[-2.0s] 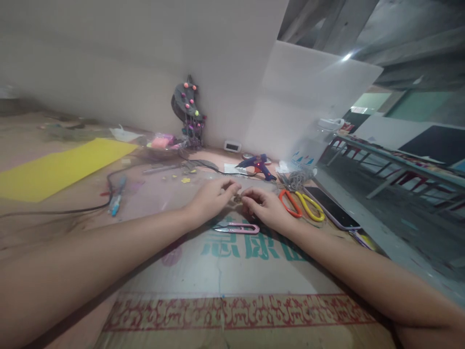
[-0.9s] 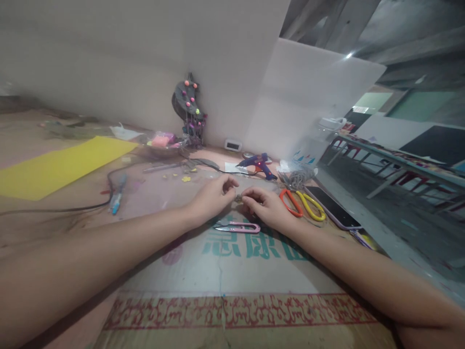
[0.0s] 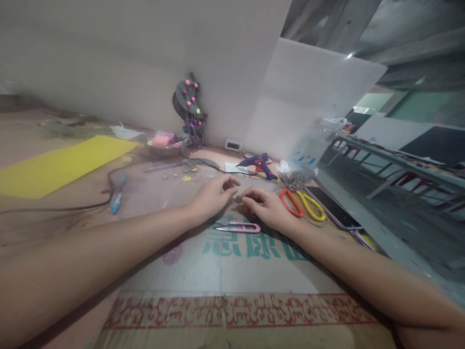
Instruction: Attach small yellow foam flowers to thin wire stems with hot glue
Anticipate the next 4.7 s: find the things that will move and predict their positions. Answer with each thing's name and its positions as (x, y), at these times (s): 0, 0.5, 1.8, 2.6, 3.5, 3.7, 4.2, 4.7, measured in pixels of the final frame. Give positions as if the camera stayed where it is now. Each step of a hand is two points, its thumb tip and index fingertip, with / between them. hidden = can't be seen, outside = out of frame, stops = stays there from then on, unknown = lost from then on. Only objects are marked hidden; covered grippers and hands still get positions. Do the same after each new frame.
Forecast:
left hand: (234, 189)/(238, 186) (231, 187)/(238, 187) (243, 193)/(239, 198) (244, 191)/(239, 198) (242, 194)/(240, 198) (241, 193)/(240, 198) (243, 192)/(240, 197) (239, 189)/(239, 195)

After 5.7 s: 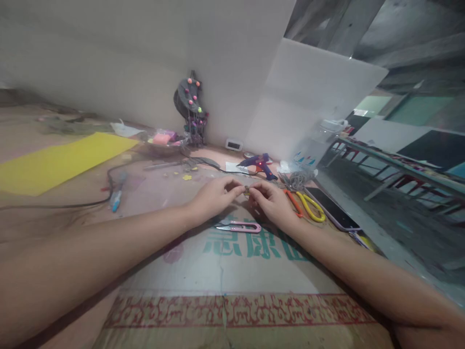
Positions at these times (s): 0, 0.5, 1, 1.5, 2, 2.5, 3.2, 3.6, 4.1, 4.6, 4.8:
right hand: (250, 189)/(249, 194) (248, 190)/(248, 194) (254, 190)/(253, 195) (255, 215)/(255, 212) (294, 157)/(291, 162) (250, 192)/(250, 199) (247, 197)/(249, 203) (258, 186)/(259, 195) (252, 193)/(255, 201) (278, 174)/(277, 176) (275, 174)/(276, 166)

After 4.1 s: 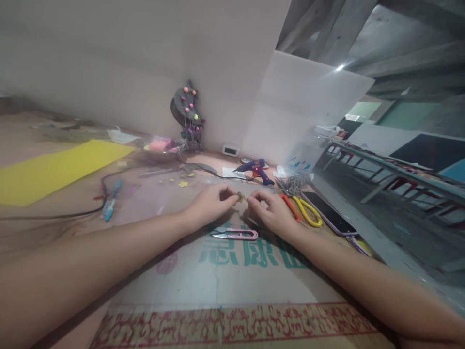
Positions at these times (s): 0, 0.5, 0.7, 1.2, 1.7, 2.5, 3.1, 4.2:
dark blue hot glue gun: (254, 169) (254, 169) (254, 169) (255, 168) (285, 162) (278, 204) (275, 205) (274, 205)
right hand: (248, 199)/(251, 207) (274, 179)/(273, 181) (271, 179)/(272, 171) (255, 178)/(258, 172) (274, 174)/(270, 167) (263, 210)/(268, 210) (261, 210)/(269, 212) (262, 209)/(270, 213)

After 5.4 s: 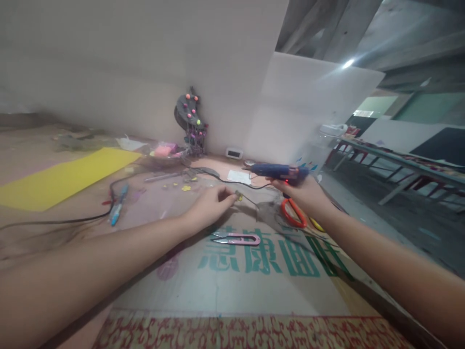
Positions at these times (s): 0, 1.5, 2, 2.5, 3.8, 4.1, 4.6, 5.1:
small yellow foam flower on thin wire stem: (239, 197) (244, 200) (244, 200) (243, 200) (243, 206) stops
dark blue hot glue gun: (280, 174) (260, 174) stops
right hand: (270, 182)/(272, 176) (247, 201)/(241, 199) (251, 198)/(251, 195) (246, 201)/(252, 205) (243, 204)/(244, 208) stops

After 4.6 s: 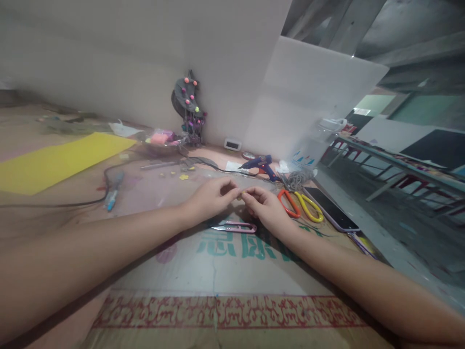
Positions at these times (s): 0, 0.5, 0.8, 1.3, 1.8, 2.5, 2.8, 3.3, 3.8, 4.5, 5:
left hand: (240, 190)/(237, 196) (236, 183)/(233, 194) (236, 187)/(238, 193) (234, 183)/(231, 197) (235, 186)/(233, 193) (238, 187)/(230, 199) (235, 186)/(236, 193) (232, 181)/(231, 188) (233, 183)/(238, 187) (241, 192)/(237, 199) (233, 183)/(232, 193)

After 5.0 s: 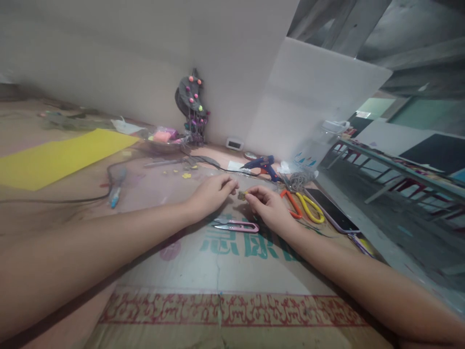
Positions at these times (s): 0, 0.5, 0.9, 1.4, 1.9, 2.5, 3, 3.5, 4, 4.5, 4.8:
left hand: (236, 182)/(235, 193) (235, 185)/(234, 199) (244, 189)/(239, 198) (245, 192)/(239, 200) (243, 194)/(240, 198) stops

